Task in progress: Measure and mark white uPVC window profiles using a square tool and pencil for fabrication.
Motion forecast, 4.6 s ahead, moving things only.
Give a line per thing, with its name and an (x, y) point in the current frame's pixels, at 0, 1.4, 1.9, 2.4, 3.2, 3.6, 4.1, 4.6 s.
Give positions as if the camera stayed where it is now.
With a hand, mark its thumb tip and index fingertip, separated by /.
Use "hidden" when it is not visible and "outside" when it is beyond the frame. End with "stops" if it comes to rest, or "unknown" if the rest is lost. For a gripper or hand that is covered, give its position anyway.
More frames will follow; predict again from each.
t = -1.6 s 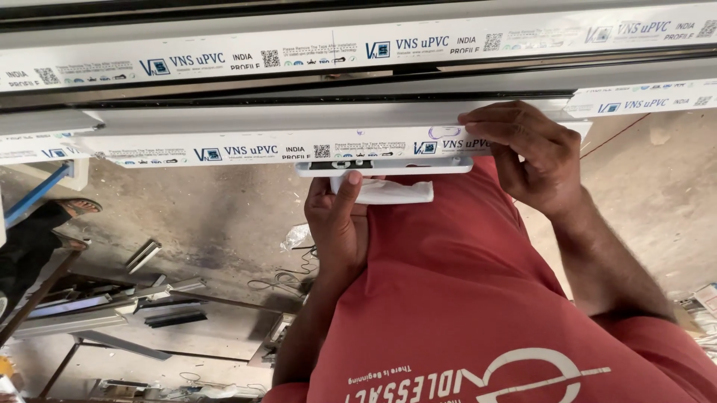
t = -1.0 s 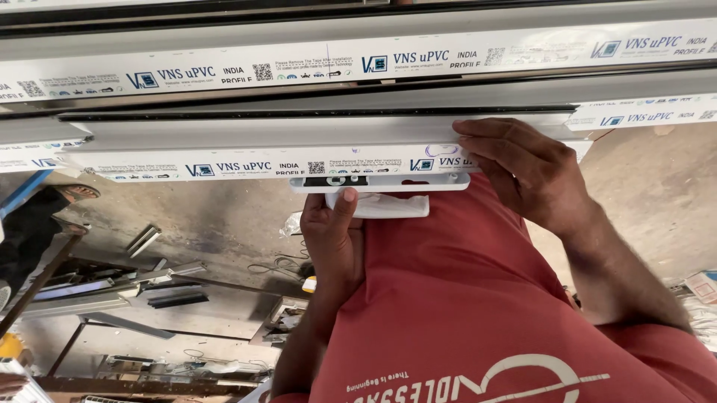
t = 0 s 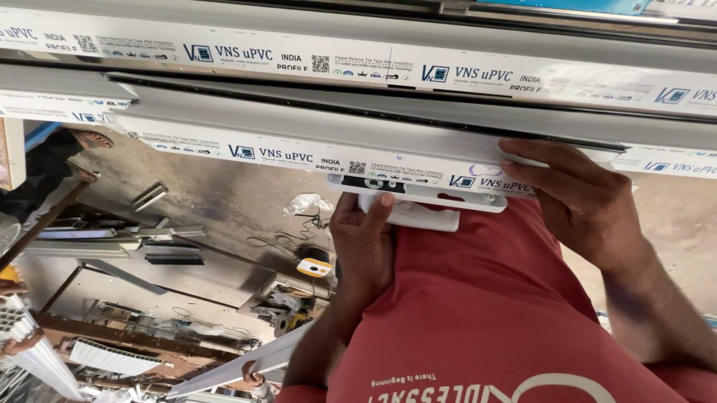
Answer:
white door handle with backplate: (412, 201) (429, 204) (430, 204) (422, 202) (411, 222) (439, 198) outside outside
short white uPVC profile: (367, 143) (367, 146) (368, 145) (357, 149) (368, 166) (388, 166) (422, 186) (424, 171)
left hand: (387, 195)/(379, 172) (401, 197)/(393, 176) (404, 197)/(395, 176) (400, 199)/(390, 179) (374, 251)/(372, 228) (429, 262)/(417, 223) (474, 263)/(477, 236) (445, 247)/(439, 219)
right hand: (532, 175)/(510, 168) (529, 177)/(509, 171) (528, 178)/(509, 170) (528, 184)/(504, 173) (506, 240)/(495, 226) (523, 257)/(533, 237) outside outside

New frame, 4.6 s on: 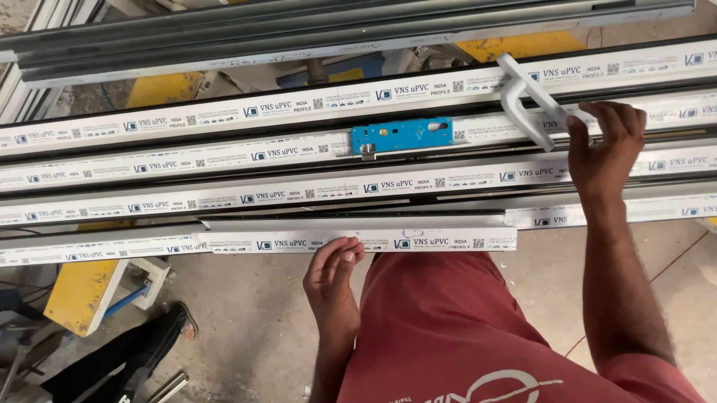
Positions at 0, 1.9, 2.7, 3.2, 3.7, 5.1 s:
white door handle with backplate: (536, 101) (519, 125) (519, 125) (519, 125) hidden hidden
short white uPVC profile: (358, 237) (338, 245) (324, 246) (324, 246) (324, 246) (358, 202)
dark metal try square: hidden hidden (212, 164) (183, 239) (279, 193) (328, 169)
left hand: (349, 252)/(348, 241) (317, 252)/(312, 243) (244, 206)/(246, 178) (229, 273)/(211, 256) (287, 253)/(281, 236) (329, 226)/(326, 210)
right hand: (573, 125)/(578, 119) outside outside/(342, 3) unknown

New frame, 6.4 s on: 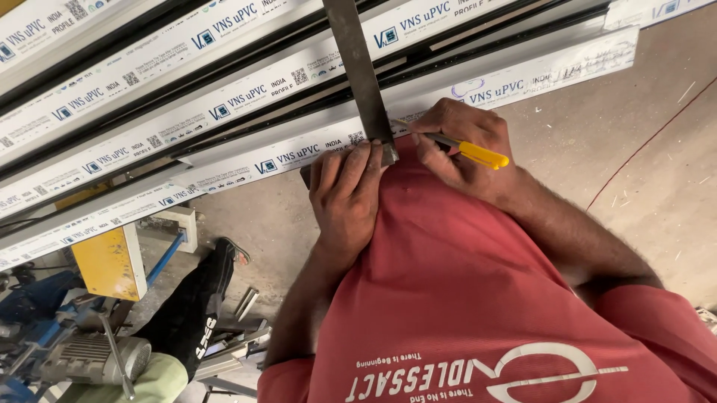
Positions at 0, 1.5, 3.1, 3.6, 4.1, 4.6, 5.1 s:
white door handle with backplate: outside outside outside (529, 8) (433, 103) (350, 183) (359, 195)
short white uPVC profile: (406, 115) (406, 115) (297, 181) (282, 177) stops
pen with yellow cap: (454, 144) (451, 138) hidden hidden hidden (403, 214) (456, 150)
left hand: (388, 163)/(379, 144) (387, 164)/(375, 143) (283, 195)/(277, 179) (278, 204)/(273, 193) (306, 208)/(299, 193) (345, 188)/(345, 171) (341, 199)/(335, 183)

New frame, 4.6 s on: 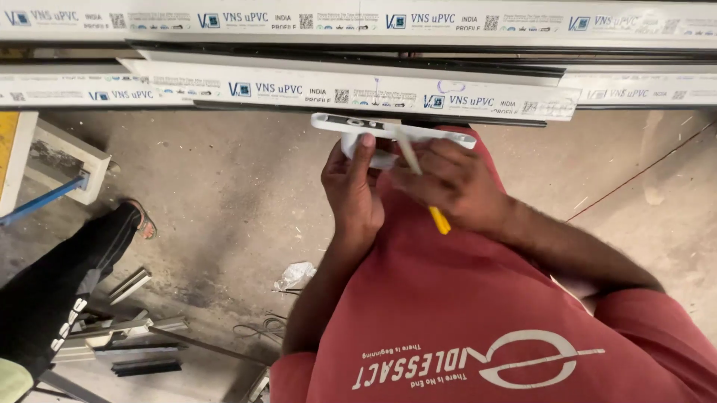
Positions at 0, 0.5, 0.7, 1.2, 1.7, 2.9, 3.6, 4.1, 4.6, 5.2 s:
white door handle with backplate: (387, 137) (397, 148) (392, 151) (395, 150) (561, 5) (564, 3) hidden hidden hidden hidden
short white uPVC profile: (358, 90) (358, 90) (358, 90) (358, 90) (358, 90) (358, 90) (345, 100) (348, 106) (366, 96) (375, 98)
pen with yellow cap: (423, 181) (493, 136) (469, 153) (470, 157) (621, 40) (459, 29) (456, 127) (473, 114) (493, 112) (495, 110)
blue mortise lock body: outside outside outside outside outside (406, 14) (394, 120) (403, 117) (419, 113) (423, 110)
left hand: (370, 144)/(367, 132) (371, 149)/(361, 137) (372, 155)/(367, 138) (372, 159)/(371, 144) (388, 142)/(374, 109) (368, 47)/outside (367, 136)/(360, 98) (375, 130)/(369, 90) (377, 130)/(384, 90) (380, 133)/(389, 87)
right hand: (419, 179)/(403, 162) (448, 154)/(458, 122) (435, 173)/(437, 143) (433, 170)/(434, 145) (586, 15)/(601, 5) (438, 54)/outside (424, 153)/(427, 111) (433, 147)/(438, 103) (444, 146)/(461, 93) (445, 144)/(466, 90)

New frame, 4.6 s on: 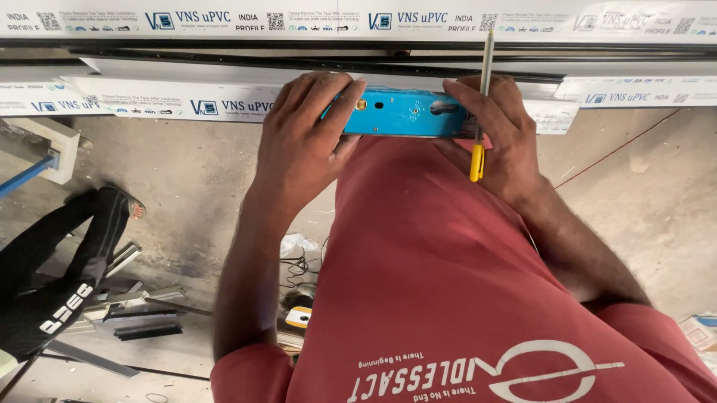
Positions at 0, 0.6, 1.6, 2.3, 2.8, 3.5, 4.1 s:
short white uPVC profile: (334, 98) (351, 97) (328, 108) (316, 104) (345, 97) (343, 79) (379, 54)
pen with yellow cap: (483, 106) (486, 104) (477, 107) (478, 105) (494, 102) (501, 104) (499, 106)
blue mortise lock body: (398, 113) (409, 106) (389, 117) (379, 116) (408, 103) (408, 88) (434, 63)
left hand: (355, 127)/(359, 83) (359, 129)/(364, 80) (359, 131)/(362, 88) (359, 131)/(362, 86) (364, 131)/(370, 83) (361, 126)/(370, 81) (366, 130)/(377, 80)
right hand: (429, 143)/(447, 86) (430, 140)/(453, 82) (431, 138)/(445, 89) (434, 134)/(448, 90) (447, 133)/(463, 83) (446, 131)/(469, 86) (449, 141)/(470, 86)

